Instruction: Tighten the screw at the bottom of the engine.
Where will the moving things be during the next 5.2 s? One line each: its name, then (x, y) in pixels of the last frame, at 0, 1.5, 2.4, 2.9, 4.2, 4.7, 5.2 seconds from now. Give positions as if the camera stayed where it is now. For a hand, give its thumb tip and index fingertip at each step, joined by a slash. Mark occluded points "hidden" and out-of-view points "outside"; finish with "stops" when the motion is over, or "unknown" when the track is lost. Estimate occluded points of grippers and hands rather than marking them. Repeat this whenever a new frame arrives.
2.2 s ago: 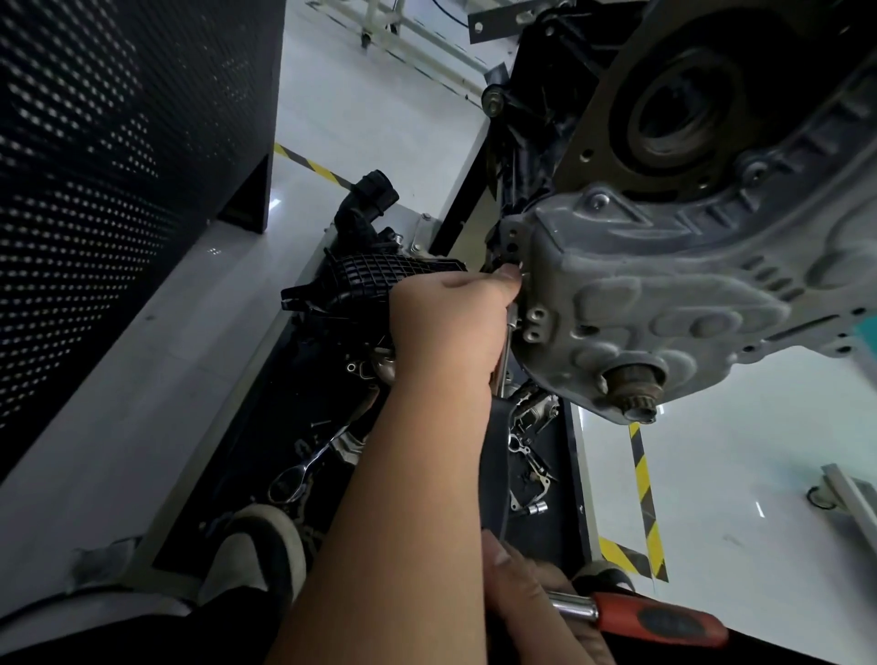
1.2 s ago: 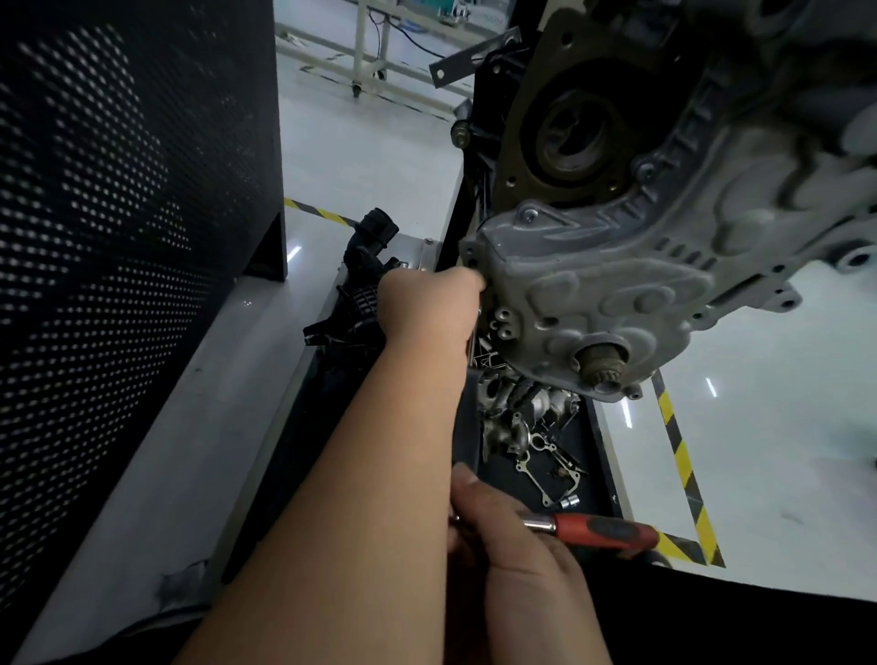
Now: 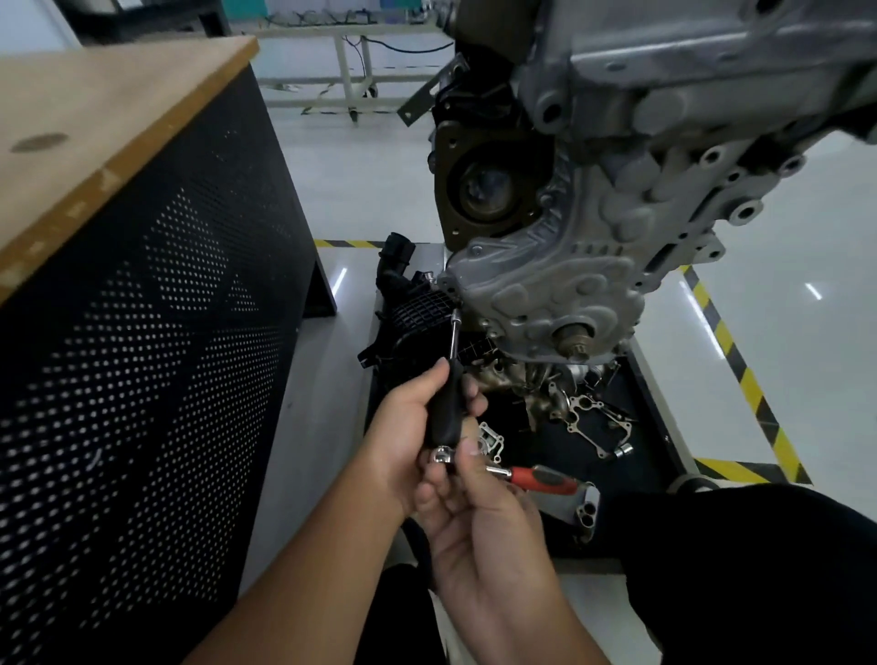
red-handled ratchet wrench with black socket driver: (447, 454) (448, 440) (444, 454) (445, 450) (467, 452) (448, 457) (453, 456)
left hand: (450, 359)/(473, 397) (466, 356)/(485, 374) (467, 362)/(486, 373) (454, 357)/(483, 365) (454, 359)/(488, 370) (459, 358)/(479, 373) (464, 347)/(477, 372)
right hand: (457, 439)/(431, 433) (470, 429)/(441, 423) (465, 444)/(438, 450) (463, 439)/(441, 454) (477, 443)/(458, 449) (463, 439)/(451, 464) (475, 430)/(475, 448)

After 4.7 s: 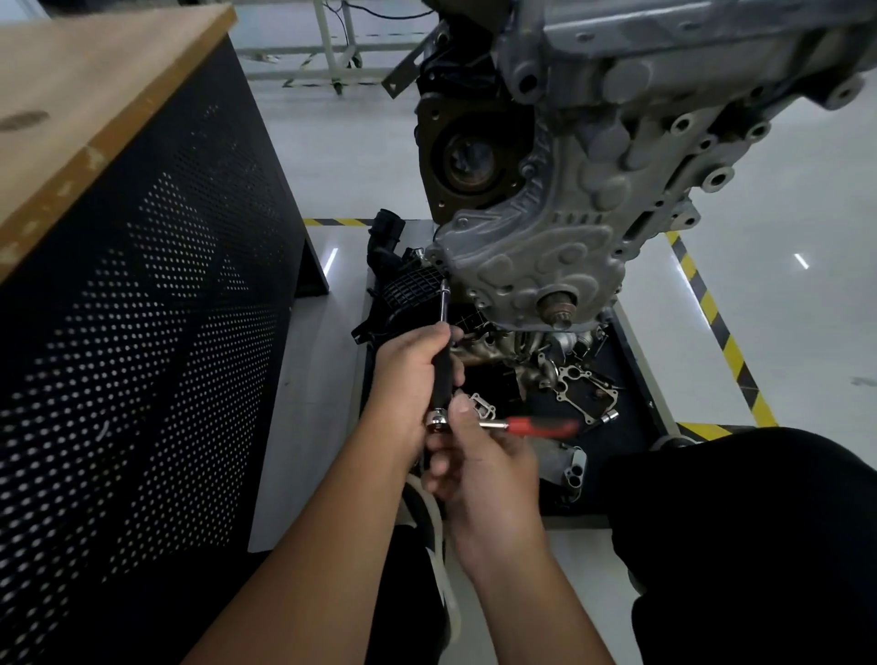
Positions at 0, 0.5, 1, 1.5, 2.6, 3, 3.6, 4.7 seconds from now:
red-handled ratchet wrench with black socket driver: (438, 418) (443, 417) (446, 426) (434, 423) (457, 424) (462, 453) (740, 430) outside
small metal screw: hidden hidden hidden hidden hidden hidden (609, 227) (740, 198)
left hand: (447, 327)/(467, 340) (452, 316)/(465, 340) (447, 283)/(455, 293) (448, 281)/(450, 287) (449, 281)/(452, 286) (399, 346)/(409, 331) (599, 233)/(612, 211) (734, 174)/(757, 180)
right hand: (451, 401)/(441, 424) (463, 392)/(463, 409) (456, 407)/(449, 432) (444, 404)/(428, 430) (451, 405)/(452, 410) (454, 425)/(456, 427) (727, 390)/(714, 387) outside/(822, 388)

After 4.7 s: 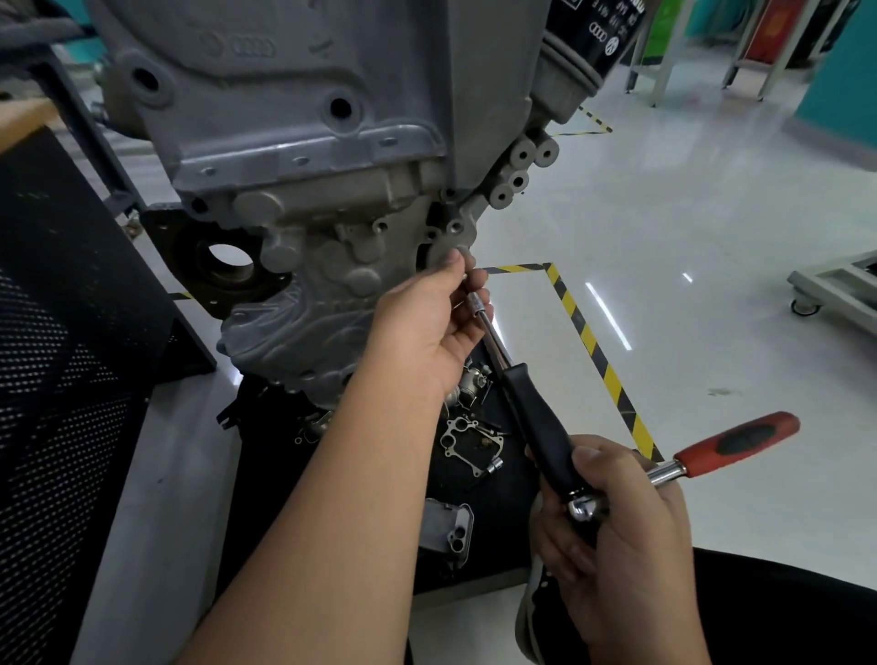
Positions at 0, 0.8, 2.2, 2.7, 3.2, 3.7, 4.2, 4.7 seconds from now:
red-handled ratchet wrench with black socket driver: (584, 505) (527, 470) (555, 432) (529, 446) (564, 418) (578, 425) (576, 412) (545, 417)
left hand: (463, 258)/(480, 263) (464, 272)/(477, 276) (524, 328)/(531, 348) (526, 326)/(531, 324) (525, 317)/(529, 319) (541, 335)/(542, 330) (527, 326)/(537, 333) (514, 322)/(519, 330)
right hand: (574, 462)/(542, 457) (504, 398)/(511, 455) (525, 434)/(545, 432) (535, 424)/(545, 430) (581, 389)/(572, 410) (590, 380)/(570, 411) (544, 401)/(565, 428) (498, 433)/(534, 399)

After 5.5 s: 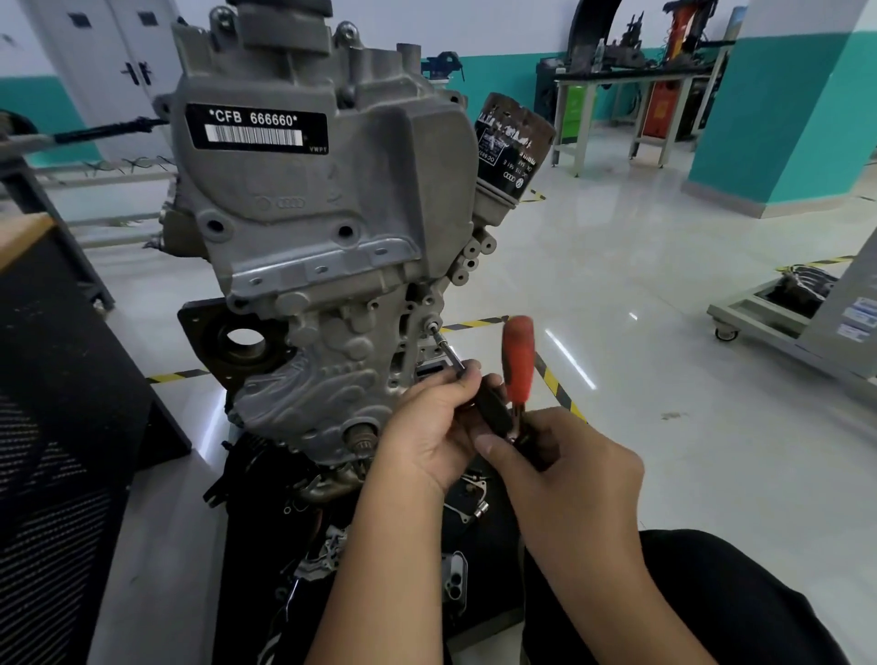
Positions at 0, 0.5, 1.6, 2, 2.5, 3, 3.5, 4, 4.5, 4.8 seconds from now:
red-handled ratchet wrench with black socket driver: (514, 433) (510, 435) (514, 456) (532, 457) (523, 456) (532, 444) (520, 441) (521, 442) (547, 428) (516, 441)
left hand: (485, 372)/(491, 369) (477, 379)/(489, 392) (441, 327)/(447, 332) (444, 318)/(450, 327) (444, 325)/(452, 332) (441, 326)/(449, 330) (443, 327)/(450, 333) (443, 327)/(448, 335) (440, 334)/(459, 339) (481, 386)/(495, 384)
right hand: (484, 439)/(506, 451) (481, 432)/(498, 451) (499, 420)/(503, 441) (518, 421)/(524, 441) (511, 420)/(516, 439) (502, 426)/(512, 442) (490, 430)/(512, 448) (488, 431)/(506, 436) (513, 418)/(512, 426) (515, 408)/(496, 429)

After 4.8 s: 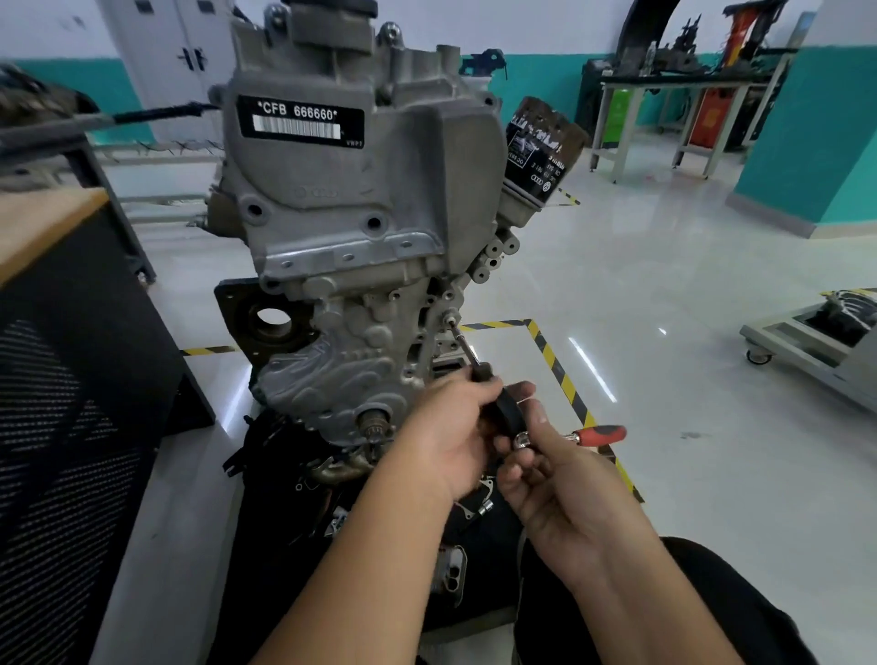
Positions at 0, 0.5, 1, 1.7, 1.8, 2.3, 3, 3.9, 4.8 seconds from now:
red-handled ratchet wrench with black socket driver: (522, 439) (488, 447) (541, 417) (544, 415) (526, 425) (528, 423) (533, 384) (501, 435) (534, 423)
left hand: (492, 382)/(507, 382) (486, 384)/(493, 408) (489, 389)/(510, 408) (526, 396)/(528, 405) (524, 398)/(525, 402) (520, 397)/(522, 409) (519, 357)/(535, 371) (491, 388)/(504, 396) (495, 380)/(518, 397)
right hand: (523, 406)/(503, 424) (518, 440)/(512, 445) (525, 407)/(512, 424) (519, 413)/(527, 415) (503, 419)/(527, 417) (499, 425)/(514, 417) (509, 397)/(511, 375) (506, 397)/(491, 445) (508, 409)/(505, 442)

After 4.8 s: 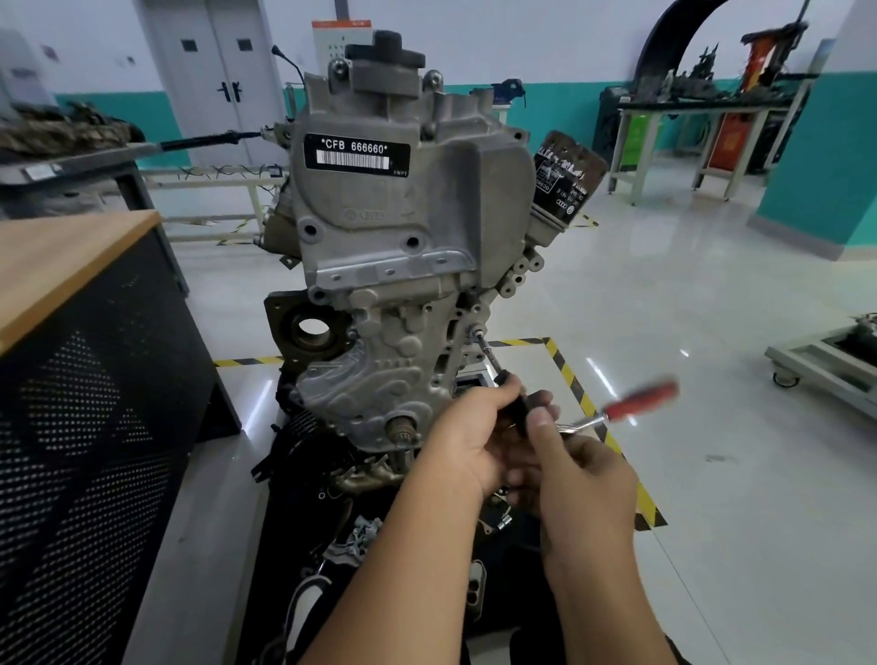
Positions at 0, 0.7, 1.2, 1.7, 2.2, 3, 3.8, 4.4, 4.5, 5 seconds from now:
red-handled ratchet wrench with black socket driver: (559, 428) (539, 446) (559, 450) (557, 440) (557, 433) (565, 436) (556, 441) (545, 446) (563, 437) (546, 440)
left hand: (521, 388)/(544, 404) (527, 390)/(532, 396) (474, 342)/(484, 345) (477, 337)/(488, 341) (522, 405)/(537, 416) (544, 407)/(557, 416) (538, 393)/(544, 401) (523, 397)/(541, 404) (524, 398)/(543, 407) (538, 399)/(557, 412)
right hand: (534, 414)/(531, 445) (544, 416)/(536, 459) (534, 434)/(531, 459) (519, 427)/(541, 438) (565, 401)/(547, 430) (540, 423)/(553, 441) (527, 428)/(545, 440) (559, 417)/(533, 458) (545, 419)/(536, 458) (526, 430)/(543, 439)

